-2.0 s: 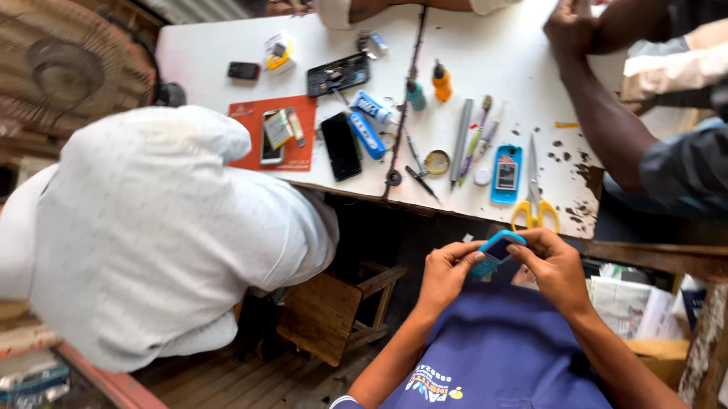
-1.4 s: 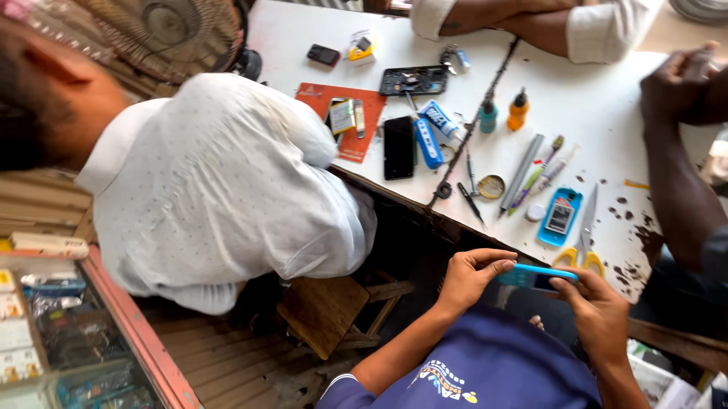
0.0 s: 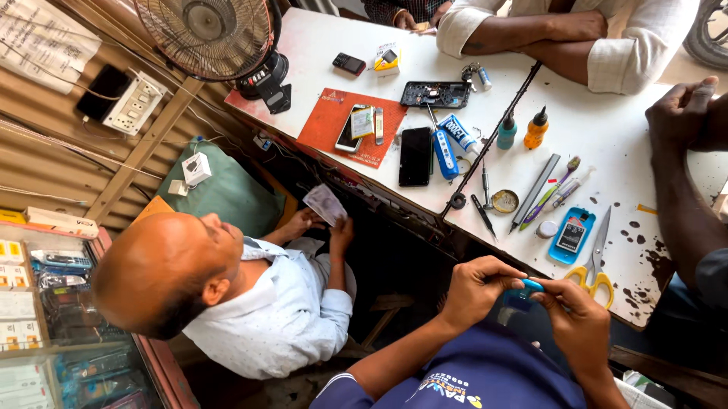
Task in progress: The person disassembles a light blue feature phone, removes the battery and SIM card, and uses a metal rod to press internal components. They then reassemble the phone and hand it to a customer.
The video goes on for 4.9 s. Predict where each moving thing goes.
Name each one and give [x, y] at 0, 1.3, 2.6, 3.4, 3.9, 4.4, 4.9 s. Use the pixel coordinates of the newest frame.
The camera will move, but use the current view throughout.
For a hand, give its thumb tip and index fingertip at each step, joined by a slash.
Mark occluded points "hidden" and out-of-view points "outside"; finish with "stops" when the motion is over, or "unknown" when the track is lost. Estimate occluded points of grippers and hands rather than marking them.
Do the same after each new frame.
light blue feature phone: [523, 294] [528, 290] [527, 286] [519, 286] [510, 287] [484, 261] [476, 261]
left hand: [520, 280]/[523, 272] [515, 293]/[521, 278] [511, 266]/[516, 249] [512, 281]/[513, 267] [503, 271]/[502, 251] [487, 253]/[494, 250] [480, 253]/[486, 250]
right hand: [535, 292]/[537, 278] [540, 301]/[539, 285] [528, 304]/[525, 283] [540, 308]/[546, 281] [523, 316]/[534, 290] [591, 230]/[596, 230] [584, 220]/[598, 219]

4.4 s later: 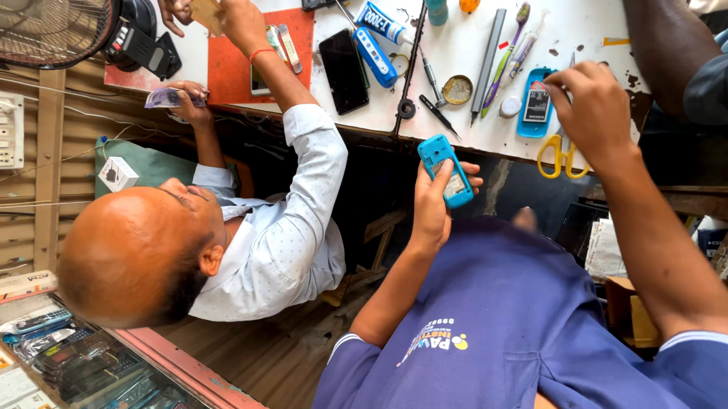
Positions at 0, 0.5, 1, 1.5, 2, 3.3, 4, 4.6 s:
light blue feature phone: [445, 172] [436, 174] [444, 172] [451, 171] [453, 172] [462, 163] [452, 165] [472, 167]
small red SIM card: [538, 87] hidden hidden hidden hidden [501, 166] [489, 163] [479, 162]
left hand: [445, 162]/[452, 155] [438, 165]/[443, 158] [444, 162]/[451, 158] [436, 156]/[457, 151] [439, 155]/[461, 153] [493, 162]/[472, 145] [478, 158]/[461, 148] [452, 155]/[478, 144]
right hand: [546, 92]/[551, 90] [535, 81]/[550, 74] [539, 84]/[548, 80] [545, 83]/[549, 77] [547, 75]/[552, 65] [513, 159]/[518, 148] [511, 166]/[511, 155] [497, 173]/[495, 168]

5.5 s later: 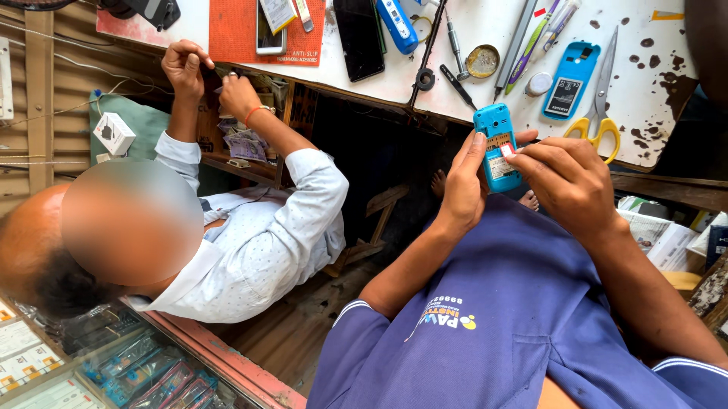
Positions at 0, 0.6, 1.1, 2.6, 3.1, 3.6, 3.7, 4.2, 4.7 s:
light blue feature phone: [498, 148] [505, 148] [492, 151] [498, 154] [447, 160] [453, 162] [455, 165] [455, 165] [461, 168]
left hand: [477, 132]/[511, 124] [485, 138]/[508, 121] [474, 138]/[500, 127] [501, 168]/[492, 132] [453, 155]/[453, 149] [458, 155]/[461, 150] [461, 157]/[465, 152] [463, 157]/[466, 149] [470, 161]/[464, 129]
right hand: [525, 167]/[512, 154] [517, 159]/[518, 137] [575, 117]/[573, 104] [597, 48]/[600, 43] [600, 53]/[599, 41] [581, 53]/[582, 46] [569, 46]/[570, 43] [562, 44]/[564, 42] [587, 49]/[594, 51]

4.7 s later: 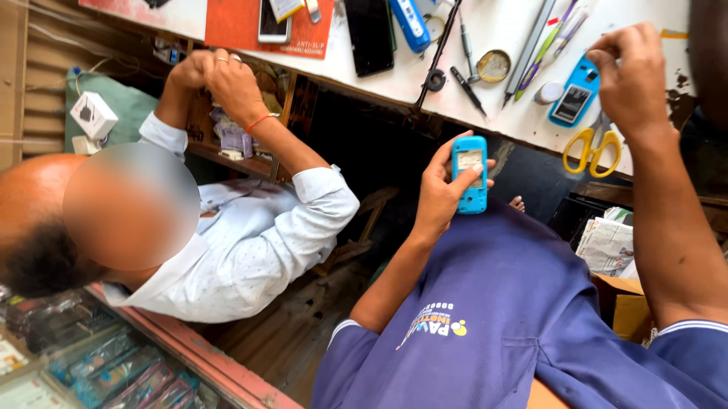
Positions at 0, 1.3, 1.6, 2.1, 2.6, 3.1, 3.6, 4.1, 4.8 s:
light blue feature phone: [470, 174] [496, 141] [496, 142] [463, 143] [446, 146] [455, 144] [464, 143] [467, 136] [466, 134]
small red SIM card: hidden [490, 146] [490, 146] [457, 148] [440, 151] [450, 150] [458, 149] [461, 141] [461, 142]
grey metal rod-shaped screwdriver: [530, 44] [530, 44] [530, 44] [530, 44] [533, 36] [629, 76] [622, 105] [612, 145] [605, 148]
left hand: [479, 167]/[474, 135] [508, 172]/[475, 99] [507, 171]/[478, 104] [477, 168]/[447, 109] [460, 170]/[421, 113] [471, 165]/[440, 108] [479, 168]/[446, 108] [483, 162]/[443, 101] [482, 161]/[442, 100]
right hand: [595, 62]/[602, 64] [529, 171]/[537, 164] [531, 170]/[537, 162] [554, 60]/[551, 51] [538, 29]/[556, 7] [657, 67]/[635, 67] [597, 124]/[619, 72] [566, 163]/[647, 116] [553, 162]/[627, 122]

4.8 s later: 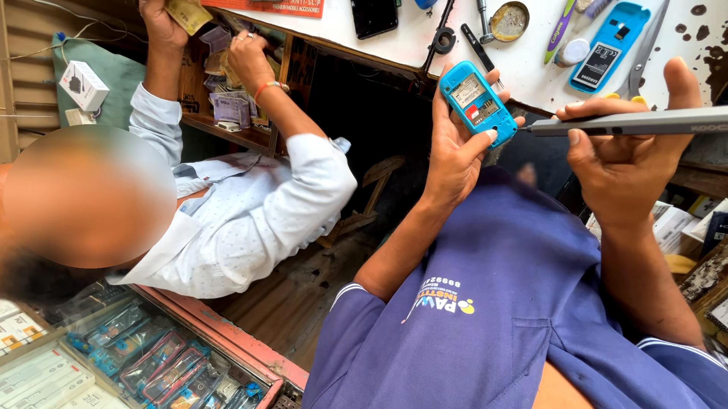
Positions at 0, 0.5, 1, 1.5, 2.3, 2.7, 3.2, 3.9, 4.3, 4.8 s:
light blue feature phone: [478, 103] [474, 103] [479, 103] [489, 121] [500, 131] [512, 172] [497, 196] [508, 156] [545, 116] [586, 109]
small red SIM card: [472, 112] [470, 113] [474, 113] [484, 131] [493, 138] [511, 166] [503, 193] hidden hidden hidden
grey metal rod-shaped screwdriver: [637, 123] [599, 159] [601, 160] [606, 172] [712, 96] outside outside [703, 117] [697, 126] [720, 137]
left hand: [494, 134]/[454, 63] [494, 132]/[449, 65] [496, 133]/[455, 62] [502, 150]/[473, 82] [496, 159]/[495, 106] [501, 158]/[508, 146] [513, 179]/[513, 160] [531, 136]/[529, 121] [554, 127]/[563, 87] [563, 123]/[599, 75]
right hand: [574, 138]/[667, 92] [544, 152]/[612, 117] [543, 153]/[612, 121] [543, 167]/[598, 138] [652, 103]/[700, 95] [658, 60]/[700, 57] [662, 60]/[712, 58] [625, 114]/[667, 112] [616, 124]/[657, 117] [630, 128]/[674, 126]

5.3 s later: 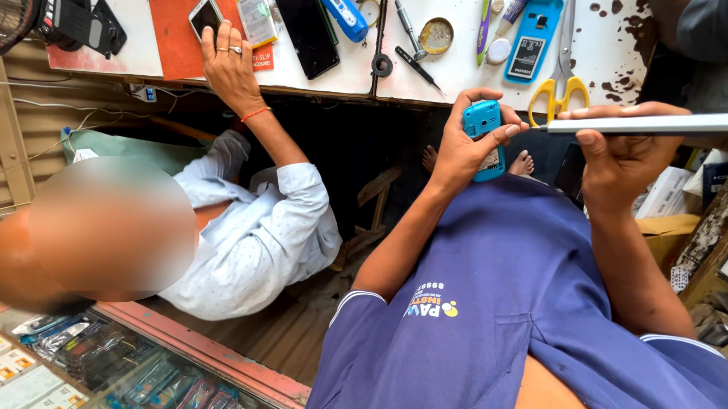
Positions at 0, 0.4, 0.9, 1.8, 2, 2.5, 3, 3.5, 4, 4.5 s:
light blue feature phone: [485, 140] [483, 143] [484, 142] [486, 144] [489, 152] [495, 158] stops
grey metal rod-shaped screwdriver: [643, 125] [637, 129] [640, 135] [641, 131] [643, 131] [632, 144] [629, 146] [626, 156] [626, 156] [625, 146]
left hand: [513, 129]/[500, 97] [514, 133]/[499, 101] [515, 132]/[500, 101] [521, 140]/[506, 103] [517, 138]/[512, 110] [516, 137]/[528, 118] stops
right hand: [586, 127]/[633, 116] [573, 132]/[621, 120] [575, 134]/[622, 124] [583, 133]/[629, 120] [586, 129]/[632, 118] [561, 141]/[608, 123] [555, 143]/[599, 124] [548, 150]/[591, 132] stops

